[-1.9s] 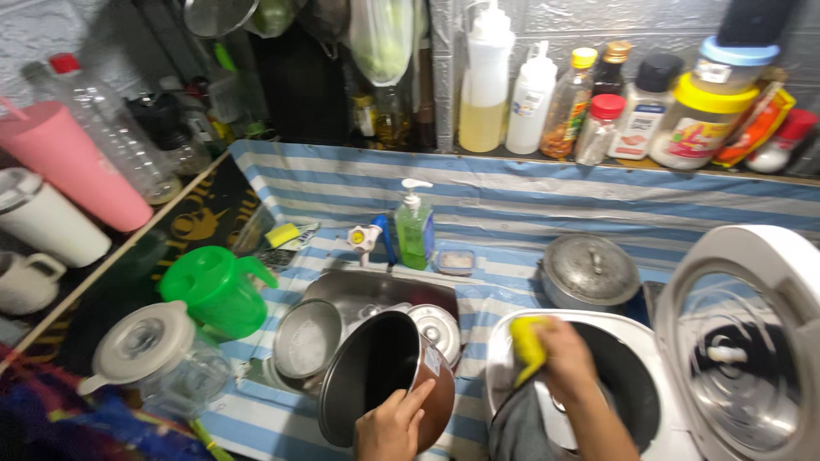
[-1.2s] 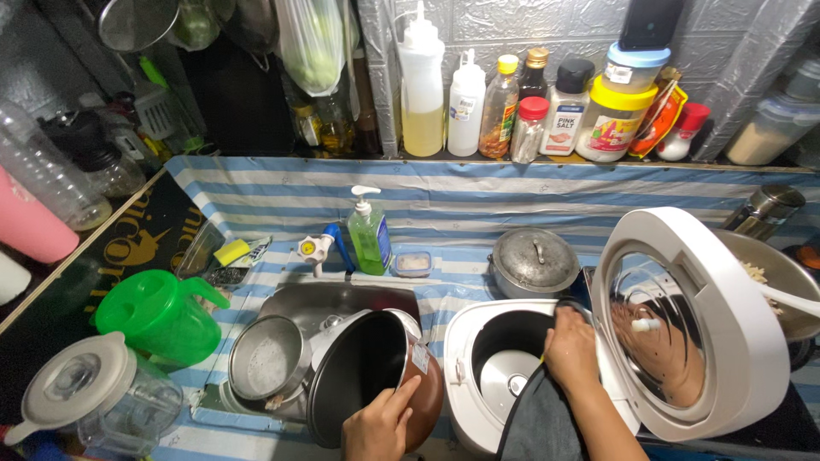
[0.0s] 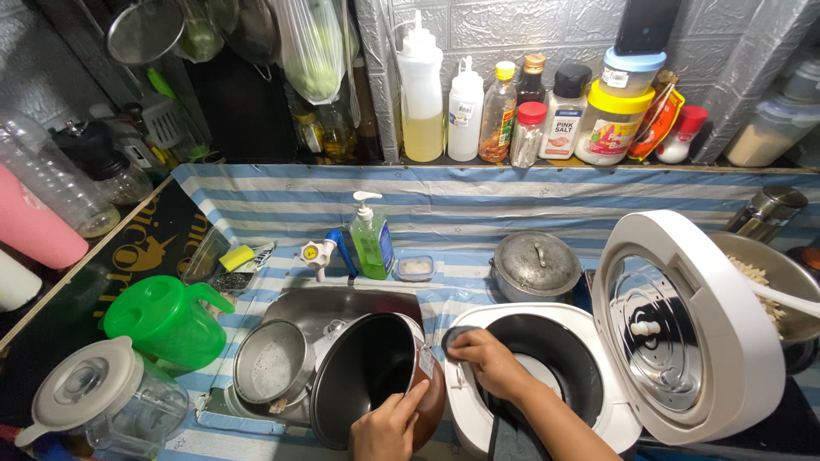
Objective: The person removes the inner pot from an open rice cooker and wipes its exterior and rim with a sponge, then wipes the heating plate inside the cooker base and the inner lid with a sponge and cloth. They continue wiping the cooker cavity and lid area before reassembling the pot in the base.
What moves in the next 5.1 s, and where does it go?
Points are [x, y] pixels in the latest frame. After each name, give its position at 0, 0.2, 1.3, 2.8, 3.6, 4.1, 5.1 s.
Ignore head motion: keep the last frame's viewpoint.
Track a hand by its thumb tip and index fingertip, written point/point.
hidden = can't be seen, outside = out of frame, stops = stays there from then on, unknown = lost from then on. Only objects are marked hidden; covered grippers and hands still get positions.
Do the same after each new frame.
copper-colored inner pot: [378, 382] [379, 383] [376, 392] [381, 418] [377, 417] [377, 417] [379, 404]
gray and yellow cloth: [510, 423] [510, 423] [513, 432] [544, 451] outside outside outside
left hand: [414, 417]/[426, 378] [415, 418]/[426, 378] [414, 425]/[426, 382] [420, 449]/[427, 403] [420, 454]/[429, 408] [419, 451]/[427, 406] [414, 448]/[426, 402]
right hand: [472, 361]/[451, 350] [481, 368]/[458, 359] [469, 368]/[457, 349] [455, 455]/[461, 403] outside/[475, 437] outside/[553, 457] [546, 368]/[540, 362]

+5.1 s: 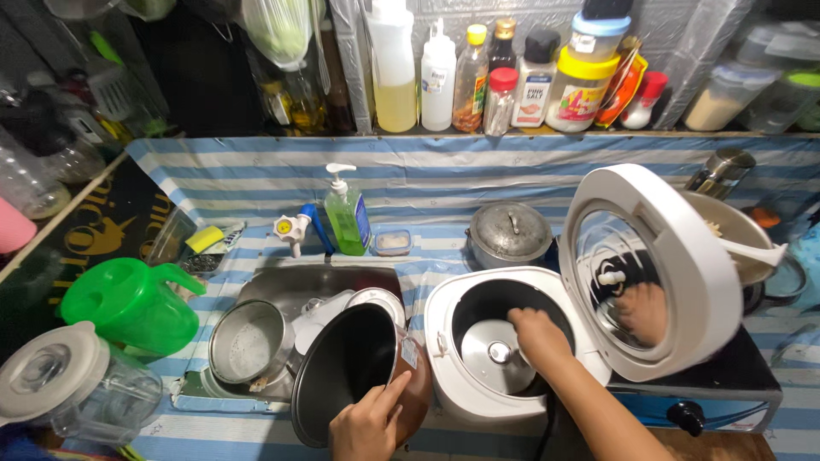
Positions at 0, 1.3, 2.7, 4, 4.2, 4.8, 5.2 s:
copper-colored inner pot: [360, 374] [359, 373] [346, 384] [346, 387] [358, 387] stops
gray and yellow cloth: [559, 420] [550, 418] [533, 370] [548, 397] [538, 388] [563, 416] [544, 373]
left hand: [397, 412]/[407, 368] [396, 411]/[406, 371] [373, 417]/[378, 369] [378, 417]/[380, 370] [387, 416]/[390, 369] [390, 417]/[393, 369] [394, 411]/[396, 365]
right hand: [520, 329]/[513, 324] [513, 345]/[515, 342] [490, 311]/[493, 314] [525, 316]/[521, 307] [525, 326]/[512, 321] [603, 374]/[606, 360] [511, 345]/[553, 310]

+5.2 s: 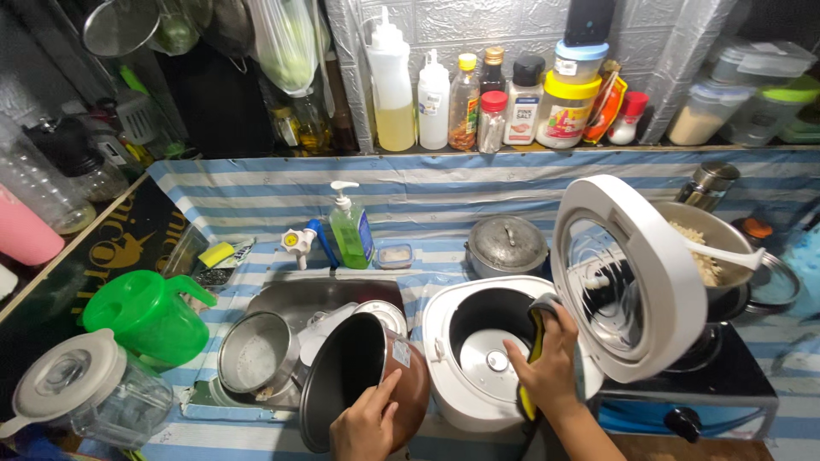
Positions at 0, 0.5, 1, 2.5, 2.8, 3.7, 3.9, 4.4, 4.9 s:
copper-colored inner pot: [364, 383] [360, 324] [378, 291] [379, 313] stops
gray and yellow cloth: [538, 369] [525, 369] [532, 403] [535, 419] [535, 418] [531, 399] [527, 399] stops
left hand: [396, 409]/[398, 365] [386, 357]/[392, 321] [392, 326]/[396, 299] [397, 348]/[398, 318] stops
right hand: [507, 344]/[545, 309] [515, 309]/[516, 277] [524, 364]/[500, 341] [515, 373]/[491, 369] [514, 373]/[490, 366] [503, 344]/[496, 330] [505, 352]/[485, 334] [497, 338]/[483, 323] [482, 345]/[470, 338]

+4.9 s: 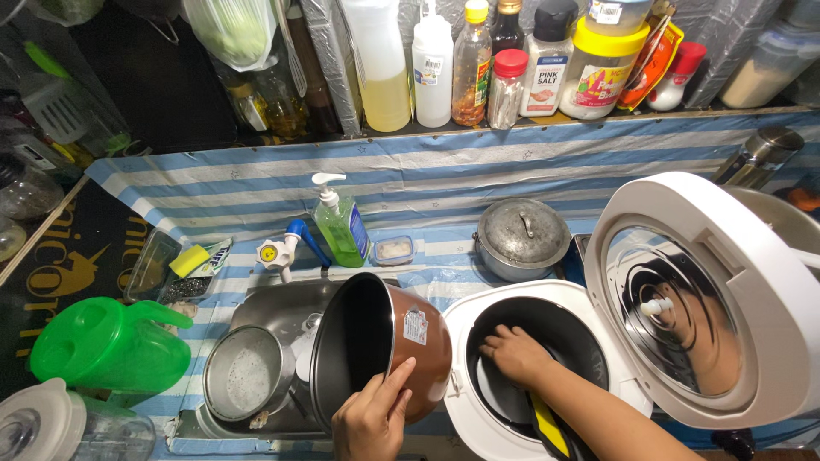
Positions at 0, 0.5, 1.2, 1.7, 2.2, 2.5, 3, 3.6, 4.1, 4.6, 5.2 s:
gray and yellow cloth: [546, 420] [536, 410] [524, 420] [527, 410] [549, 425] [549, 430] [547, 424] [549, 437] stops
right hand: [499, 356]/[483, 346] [511, 336]/[504, 311] [485, 353]/[473, 330] [493, 358]/[476, 351] [548, 375]/[556, 372] [555, 393]/[553, 380] [551, 384]/[537, 353] [537, 371]/[546, 363] [530, 360]/[531, 356] [529, 357]/[527, 355] [527, 360]/[520, 357]

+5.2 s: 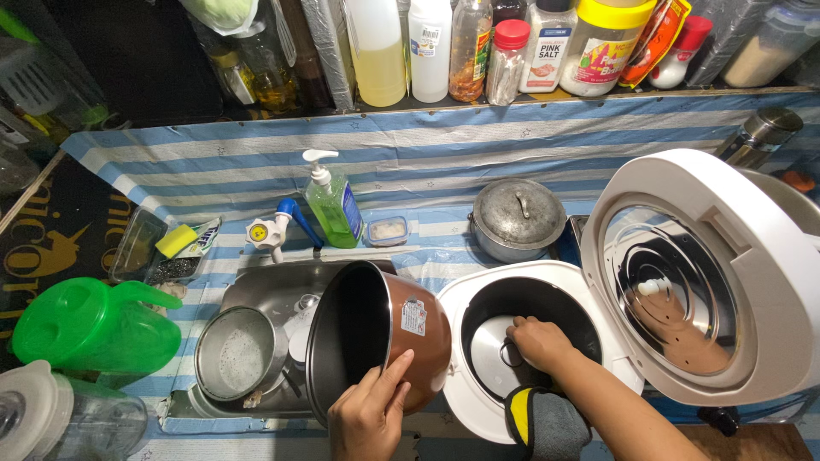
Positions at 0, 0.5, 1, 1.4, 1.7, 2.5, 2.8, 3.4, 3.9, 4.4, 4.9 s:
copper-colored inner pot: [378, 342] [377, 342] [378, 342] [380, 342] [380, 344] [373, 355] [334, 387] [341, 399] [346, 380] [378, 253] [402, 215]
left hand: [405, 388]/[409, 347] [402, 388]/[405, 350] [404, 388]/[408, 351] [404, 389]/[407, 351] [403, 389]/[406, 348] [392, 396]/[391, 358] [353, 416]/[348, 380] [362, 427]/[358, 391] [369, 409]/[366, 370] [383, 286]/[372, 231] [387, 248]/[339, 214]
right hand: [521, 340]/[515, 337] [523, 331]/[524, 325] [520, 338]/[522, 336] [518, 337]/[520, 337] [520, 336]/[521, 332] [525, 332]/[525, 329] [504, 319]/[510, 316] [396, 312]/[399, 303] [503, 302]/[509, 298] [496, 276]/[495, 269] [507, 228]/[505, 213]

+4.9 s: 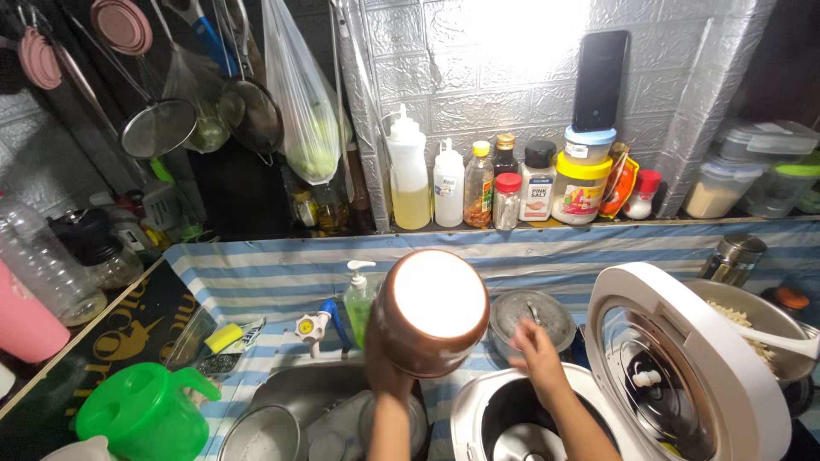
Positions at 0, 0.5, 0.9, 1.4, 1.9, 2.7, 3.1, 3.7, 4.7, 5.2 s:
copper-colored inner pot: [430, 314] [467, 323] [473, 328] [475, 332] [473, 334] [480, 337] stops
left hand: [417, 342]/[380, 311] [418, 333]/[426, 327] [422, 336]/[438, 338] [423, 344]/[445, 345] [419, 344]/[437, 346] [460, 361]/[445, 339] [490, 430]/[480, 389] [521, 435]/[518, 416] [496, 439]/[503, 420] [485, 443]/[499, 423]
right hand: [520, 334]/[519, 322] [500, 318]/[514, 298] [488, 327]/[509, 300] [482, 330]/[507, 303] [479, 331]/[505, 302] [549, 444]/[562, 439] outside [543, 409]/[541, 406] outside/[566, 455] outside

